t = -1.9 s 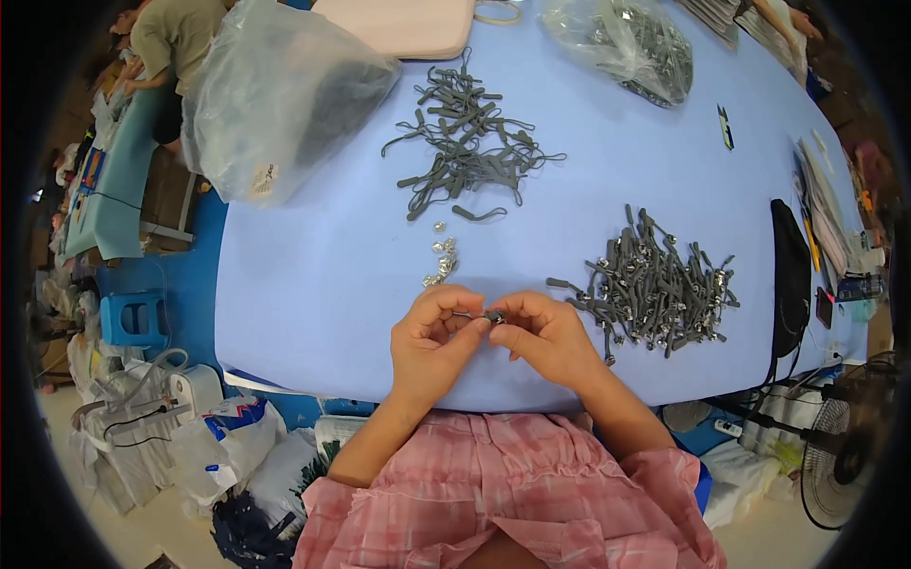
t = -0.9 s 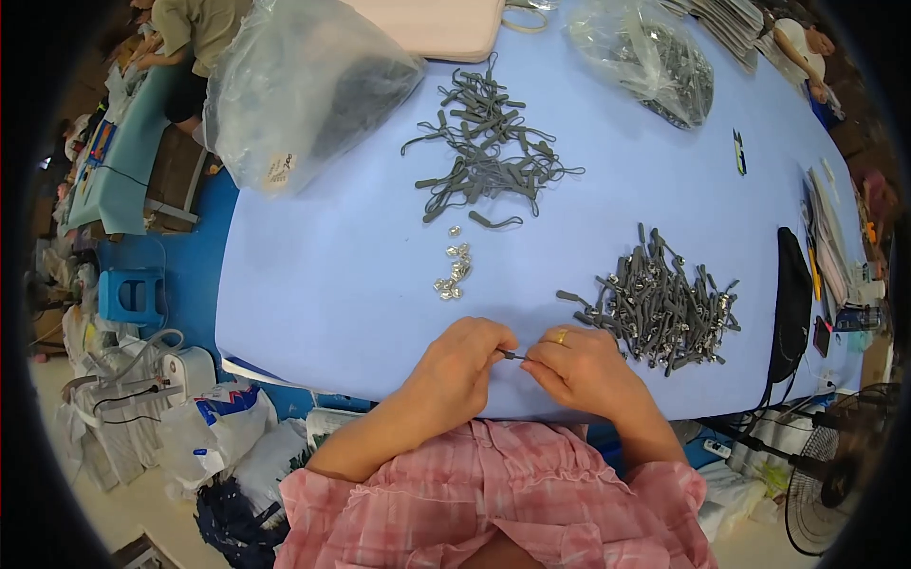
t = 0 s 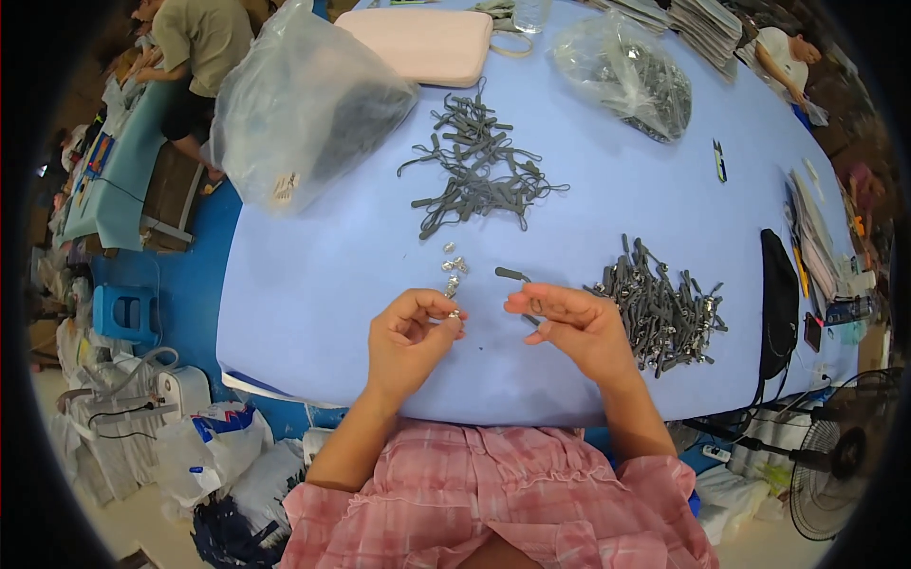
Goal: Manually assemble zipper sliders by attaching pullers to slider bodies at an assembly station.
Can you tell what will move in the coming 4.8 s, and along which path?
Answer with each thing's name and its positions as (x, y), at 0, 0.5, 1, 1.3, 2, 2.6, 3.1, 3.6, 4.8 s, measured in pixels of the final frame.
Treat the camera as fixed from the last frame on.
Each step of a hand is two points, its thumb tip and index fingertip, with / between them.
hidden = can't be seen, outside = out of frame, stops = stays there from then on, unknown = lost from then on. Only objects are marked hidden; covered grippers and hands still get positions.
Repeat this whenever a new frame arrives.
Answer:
grey corded zipper puller: (514, 275) (511, 329) (502, 333) (505, 338) (522, 361) (512, 354) (508, 354) (519, 323) hidden
silver zipper slider body: (455, 314) (482, 327) (492, 332) (493, 336) (498, 342) (498, 334) (493, 340) (501, 328) hidden
left hand: (456, 318)/(455, 306) (478, 332)/(485, 314) (488, 340)/(493, 322) (490, 343)/(493, 325) (493, 345)/(500, 332) (493, 341)/(496, 327) (491, 345)/(496, 334) (495, 332)/(495, 322) (493, 358)/(494, 342)
right hand: (544, 312)/(528, 290) (513, 335)/(512, 324) (510, 333)/(509, 331) (510, 339)/(514, 341) (505, 346)/(506, 349) (511, 342)/(512, 332) (507, 343)/(509, 335) (515, 328)/(520, 310) (497, 355)/(487, 352)

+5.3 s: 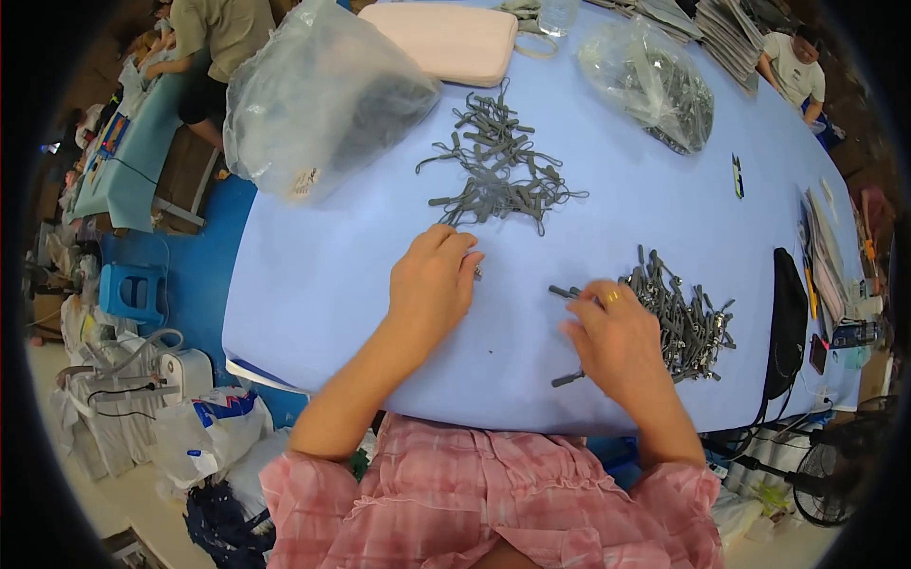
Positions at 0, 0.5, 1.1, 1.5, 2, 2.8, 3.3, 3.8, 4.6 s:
grey corded zipper puller: hidden (459, 251) (523, 282) (516, 349) (509, 320) (508, 320) (519, 331) (520, 321) (500, 316)
silver zipper slider body: hidden hidden (463, 269) (489, 306) (503, 316) (495, 319) (504, 326) (501, 316) (476, 316)
left hand: (476, 253)/(471, 248) (465, 293)/(456, 289) (458, 276)/(462, 265) (483, 308)/(495, 290) (496, 319)/(501, 304) (489, 316)/(495, 306) (495, 321)/(493, 295) (486, 310)/(479, 289) (490, 317)/(482, 302)
right hand: (571, 327)/(580, 314) (475, 245)/(485, 237) (529, 256)/(524, 250) (524, 322)/(517, 316) (522, 324)/(524, 317) (526, 326)/(532, 314) (508, 341)/(515, 329) (523, 324)/(532, 287) (519, 327)/(514, 316)

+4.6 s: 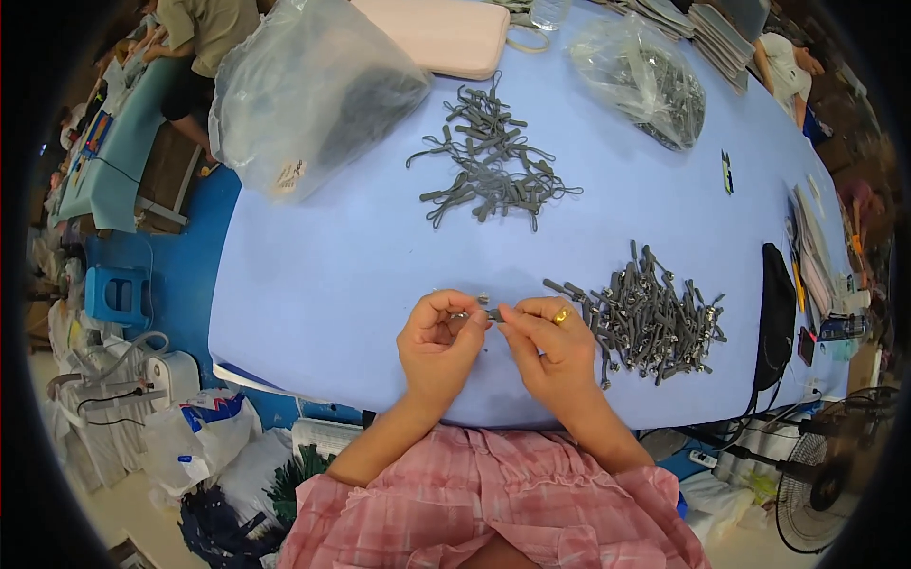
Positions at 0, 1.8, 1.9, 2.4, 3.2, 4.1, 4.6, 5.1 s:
grey corded zipper puller: (492, 314) (487, 347) (483, 345) (540, 318) stops
silver zipper slider body: (468, 314) hidden hidden hidden hidden (565, 322) stops
grey corded zipper puller: hidden hidden hidden hidden (527, 279) (527, 351) (503, 346) (498, 334)
left hand: (482, 315)/(473, 300) (473, 343)/(475, 333) (463, 335)/(468, 325) (477, 265)/(476, 258) (481, 298)/(489, 283) (501, 346)/(506, 331) (486, 341)/(494, 332) (478, 317)/(478, 305)
right hand: (513, 325)/(507, 314) (513, 362)/(516, 353) (520, 365)/(521, 361) (564, 347)/(568, 335) (535, 288)/(533, 282) (515, 349)/(518, 345) (495, 358)/(499, 342) (509, 342)/(519, 309)

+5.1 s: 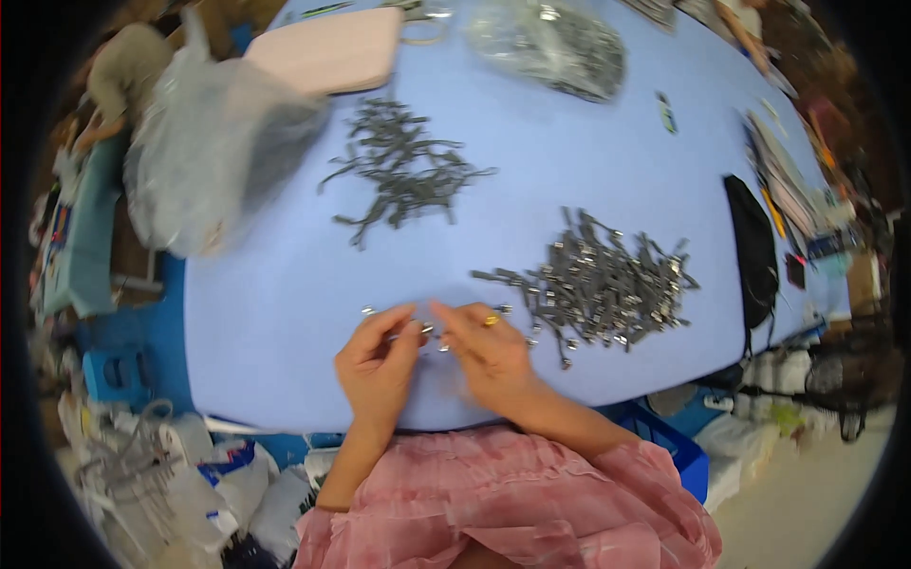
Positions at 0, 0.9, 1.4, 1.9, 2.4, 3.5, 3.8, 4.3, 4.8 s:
grey corded zipper puller: (436, 336) (429, 344) (430, 363) (435, 368) (521, 328) (527, 321) stops
silver zipper slider body: (426, 329) hidden hidden (471, 370) hidden hidden hidden hidden hidden
grey corded zipper puller: hidden hidden hidden hidden hidden (447, 227) (421, 301) (416, 332) (427, 339)
silver zipper slider body: hidden hidden hidden hidden hidden (365, 311) (375, 317) (399, 333) (419, 336)
left hand: (411, 323)/(408, 312) (420, 344)/(420, 336) (425, 364)/(425, 347) (424, 375)/(412, 364) (436, 359)/(436, 338) (366, 319)/(361, 309) (374, 324)/(376, 309) (396, 337)/(397, 319) (415, 344)/(413, 327)
right hand: (445, 343)/(443, 308) (439, 348)/(448, 342) (449, 366)/(451, 358) (462, 390)/(450, 365) (547, 330)/(546, 321) (464, 248)/(461, 247) (434, 300)/(422, 287) (422, 335)/(414, 322) (436, 334)/(435, 327)

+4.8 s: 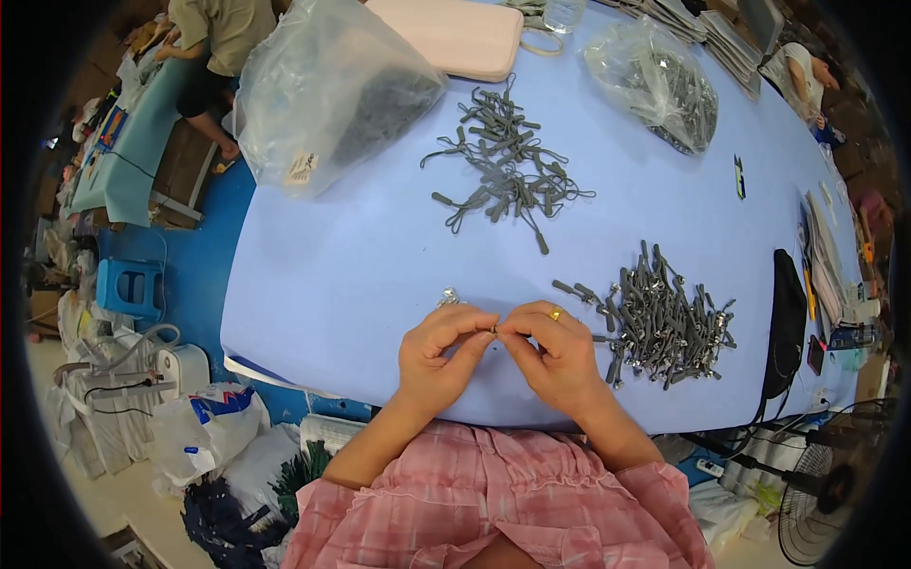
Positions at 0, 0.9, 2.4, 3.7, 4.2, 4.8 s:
grey corded zipper puller: (503, 333) (497, 323) (551, 349) hidden hidden hidden
grey corded zipper puller: (541, 240) (541, 240) (541, 240) (479, 340) (525, 347) (521, 354)
left hand: (488, 336)/(493, 319) (486, 321)/(483, 304) (476, 329)/(484, 316) (468, 339)/(470, 333) (478, 341)/(489, 326) (490, 351)/(491, 338)
right hand: (512, 330)/(514, 324) (508, 339)/(509, 324) (573, 356)/(574, 346) (485, 342)/(480, 340) (512, 353)/(513, 350) (513, 352)/(517, 347)

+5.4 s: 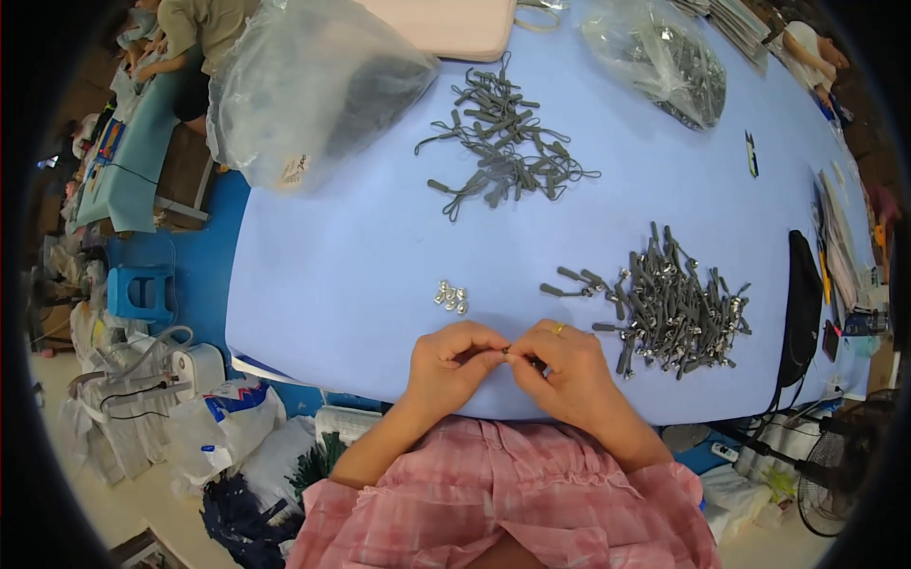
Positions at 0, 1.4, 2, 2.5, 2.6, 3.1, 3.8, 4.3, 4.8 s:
grey corded zipper puller: (527, 358) (500, 323) (508, 335) (514, 345) (515, 348) (492, 354) hidden hidden hidden
silver zipper slider body: (505, 351) (496, 322) hidden hidden hidden (512, 353) hidden hidden hidden
grey corded zipper puller: (438, 186) (438, 186) (438, 186) (438, 186) (438, 186) (438, 186) (438, 186) (438, 200) (539, 312)
left hand: (505, 351)/(509, 346) (483, 320)/(483, 309) (481, 327)/(493, 318) (490, 343)/(500, 329) (481, 352)/(499, 340) (472, 350)/(481, 346) (457, 313)/(460, 291) (462, 290)/(466, 271) (485, 308)/(494, 288)
right hand: (520, 353)/(523, 350) (509, 332)/(514, 319) (515, 338)/(513, 329) (495, 345)/(499, 327) (494, 353)/(491, 337) (521, 354)/(528, 332) (579, 294)/(571, 274) (467, 195)/(467, 194) (549, 287)/(543, 271)

